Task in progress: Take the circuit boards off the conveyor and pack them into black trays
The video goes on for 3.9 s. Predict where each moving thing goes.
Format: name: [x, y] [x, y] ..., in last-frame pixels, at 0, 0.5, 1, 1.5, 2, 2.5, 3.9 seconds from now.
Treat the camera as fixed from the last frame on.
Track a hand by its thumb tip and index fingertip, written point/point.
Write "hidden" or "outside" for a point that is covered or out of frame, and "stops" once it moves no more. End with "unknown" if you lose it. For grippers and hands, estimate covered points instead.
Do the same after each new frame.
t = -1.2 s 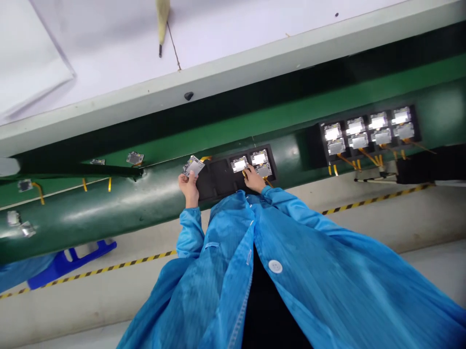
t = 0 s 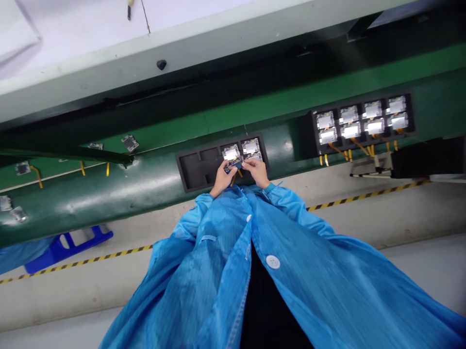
left hand: [239, 168]/[232, 166] [238, 168]/[233, 165] [239, 170]/[235, 169] [240, 177]/[235, 177] [243, 183]/[241, 180] [203, 161]/[203, 160] [154, 114]/[150, 114]
right hand: [240, 163]/[243, 162] [239, 166]/[243, 168] [242, 170]/[242, 164] [243, 171]/[241, 167] [242, 171]/[239, 166] [242, 171]/[239, 167] [262, 160]/[271, 157]

